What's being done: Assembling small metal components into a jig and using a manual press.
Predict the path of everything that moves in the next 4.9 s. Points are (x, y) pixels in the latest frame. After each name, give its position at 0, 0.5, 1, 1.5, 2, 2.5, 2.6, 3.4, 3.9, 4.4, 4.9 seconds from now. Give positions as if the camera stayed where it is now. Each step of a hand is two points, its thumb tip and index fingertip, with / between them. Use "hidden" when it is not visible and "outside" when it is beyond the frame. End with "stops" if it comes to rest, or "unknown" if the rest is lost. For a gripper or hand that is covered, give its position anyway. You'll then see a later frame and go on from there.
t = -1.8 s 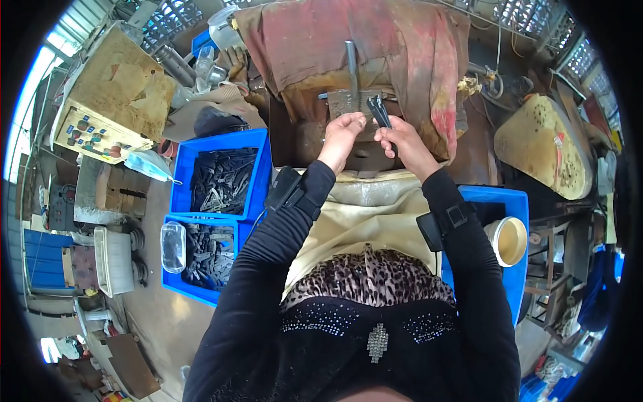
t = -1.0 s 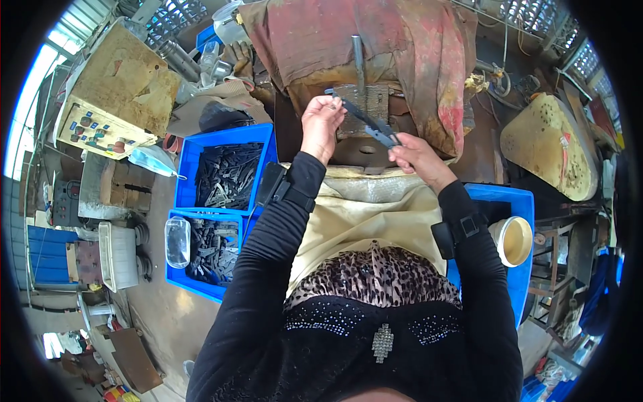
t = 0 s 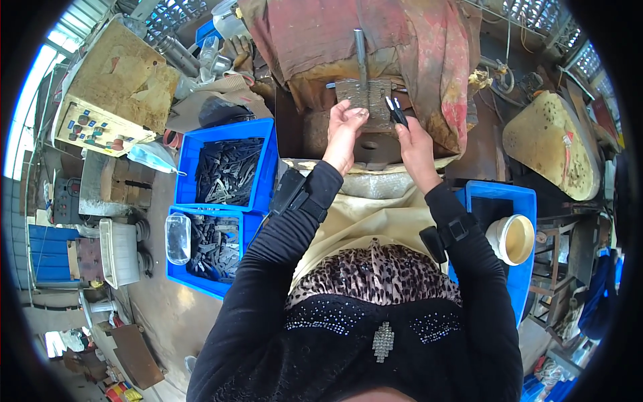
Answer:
hinged metal jig with lever handle: (365, 97) (365, 97) (365, 97) (359, 97) (357, 98) (350, 98) (351, 95) (346, 91) (352, 97) (361, 99) (359, 104)
bunch of dark metal blades: (397, 113) (399, 104) (380, 107) (365, 30) (354, 26) (358, 27) (362, 27) (361, 30) (350, 29) (351, 30) (362, 22)
left hand: (363, 112)/(351, 103) (358, 110)/(348, 102) (366, 106)/(378, 105) (330, 123)/(328, 131) (331, 125)/(331, 136) (333, 103)/(332, 115) (335, 101)/(334, 115) (344, 105)/(339, 113) (326, 110)/(325, 115) (330, 143)/(329, 137) (270, 151)/(271, 141)
right hand: (393, 127)/(394, 124) (403, 117)/(404, 116) (384, 119)/(382, 124) (360, 38)/(370, 28) (350, 35)/(360, 27) (354, 36)/(360, 28) (356, 37)/(362, 29) (355, 39)/(361, 30) (349, 37)/(356, 26) (349, 39)/(356, 29) (358, 32)/(364, 25)

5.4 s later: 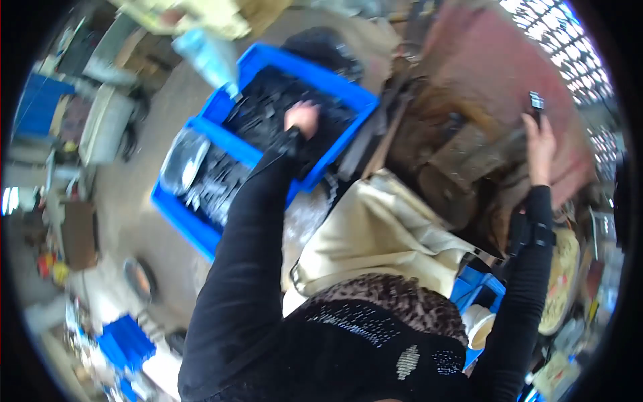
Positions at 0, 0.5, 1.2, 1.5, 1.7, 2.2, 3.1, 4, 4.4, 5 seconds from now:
hinged metal jig with lever handle: (470, 157) (471, 157) (475, 159) (474, 163) (474, 162) (474, 162) (463, 211) (452, 232) (452, 232) (466, 217)
bunch of dark metal blades: (537, 108) (523, 108) (519, 98) (517, 99) (518, 99) (521, 97) (420, 269) (491, 209) (489, 216) (433, 263)
flat dark metal blade: (450, 116) (450, 116) (450, 116) (450, 116) (450, 116) (450, 116) (450, 116) (469, 189) hidden hidden
flat dark metal blade: hidden hidden (462, 156) (444, 161) (443, 163) (443, 159) (437, 151) (489, 209) (479, 171) (453, 175)
left hand: (312, 114)/(315, 111) (298, 115)/(299, 116) (413, 159)/(433, 157) (406, 166)/(420, 163) (407, 165)/(418, 164) (408, 162)/(417, 160) (417, 155)/(416, 157) (464, 215)/(460, 210) (442, 180)/(456, 162) (424, 157)/(441, 161)
right hand: (526, 116)/(529, 110) (514, 113)/(521, 107) (512, 109)/(520, 103) (510, 109)/(518, 104) unknown

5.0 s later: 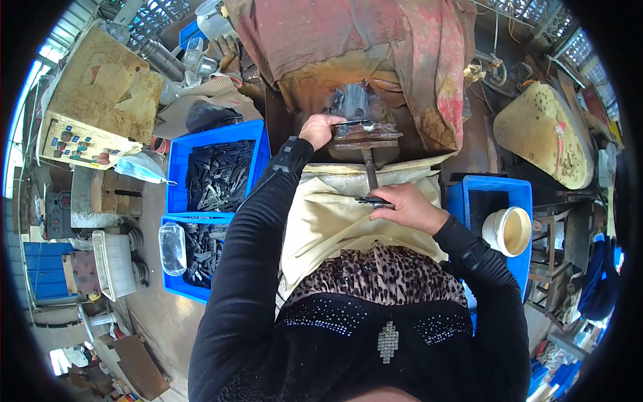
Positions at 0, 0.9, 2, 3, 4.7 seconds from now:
hinged metal jig with lever handle: (367, 144) (354, 110) (357, 98) stops
bunch of dark metal blades: (375, 202) (371, 80) (365, 62) (366, 127) (394, 109)
flat dark metal blade: (349, 123) (318, 86) (318, 86) (318, 86) hidden
left hand: (327, 129)/(344, 121) (304, 133)/(308, 121) (313, 134)/(313, 127) (336, 126)/(338, 127) (310, 140)/(309, 135)
right hand: (374, 218)/(372, 198) (362, 93)/(368, 81) (365, 73)/(370, 74) (361, 114)/(359, 118) (387, 124)/(389, 130)

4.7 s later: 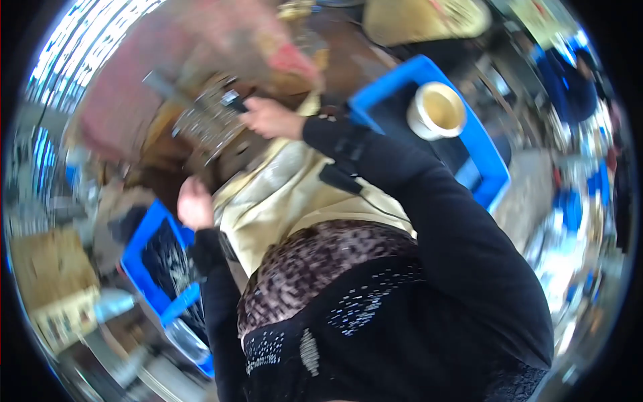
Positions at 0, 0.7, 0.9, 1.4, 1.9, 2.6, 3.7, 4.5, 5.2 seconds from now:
bunch of dark metal blades: (236, 103) (235, 95) (235, 98) (390, 73) (437, 123) (443, 184) (429, 181) hidden hidden
right hand: (239, 120)/(247, 122) (242, 119)/(242, 115) (245, 121)/(243, 118) (396, 85)/(394, 79) (441, 121)/(440, 121) (444, 186)/(442, 187) (423, 189)/(439, 176) (430, 183)/(439, 164) (216, 64)/(223, 50)

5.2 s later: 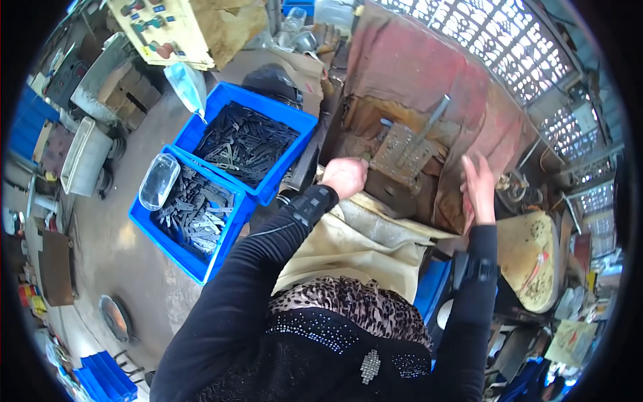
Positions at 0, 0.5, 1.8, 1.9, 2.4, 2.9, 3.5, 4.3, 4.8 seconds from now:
left hand: (365, 173)/(360, 175) (366, 176)/(363, 178) (366, 177)/(362, 178) (366, 177)/(362, 178) (366, 176)/(361, 178) (363, 176)/(360, 178) (254, 151)/(258, 146) (282, 160)/(275, 153) (197, 187)/(197, 185)
right hand: (466, 160)/(471, 156) (437, 100)/(453, 106) (437, 98)/(452, 105) (436, 97)/(451, 105) (436, 97)/(451, 106) (435, 94)/(450, 104) (441, 92)/(457, 103) (446, 98)/(464, 107) (452, 100)/(470, 102)

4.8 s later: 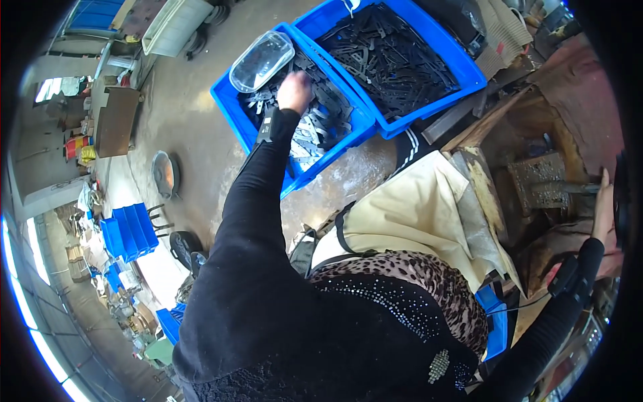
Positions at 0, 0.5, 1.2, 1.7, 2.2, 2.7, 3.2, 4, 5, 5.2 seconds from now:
hinged metal jig with lever handle: (541, 185) (540, 184) (540, 182) (547, 194) (549, 196) (548, 192) (552, 217) (529, 237) stops
flat dark metal blade: (548, 145) (548, 145) (548, 145) (548, 145) (548, 145) (548, 145) (548, 145) (548, 145) (458, 249) (456, 250)
flat dark metal blade: hidden (293, 70) (288, 99) (533, 140) (521, 164) (516, 165) (538, 141) (531, 173) (522, 183) (523, 187)
left hand: (311, 80)/(311, 78) (305, 90)/(302, 88) (294, 111)/(304, 98) (498, 137)/(512, 145) (506, 163)/(511, 167) (500, 164)/(503, 165) (512, 151)/(521, 153) (513, 166)/(509, 163) (512, 163)/(522, 175) (513, 165)/(523, 178)

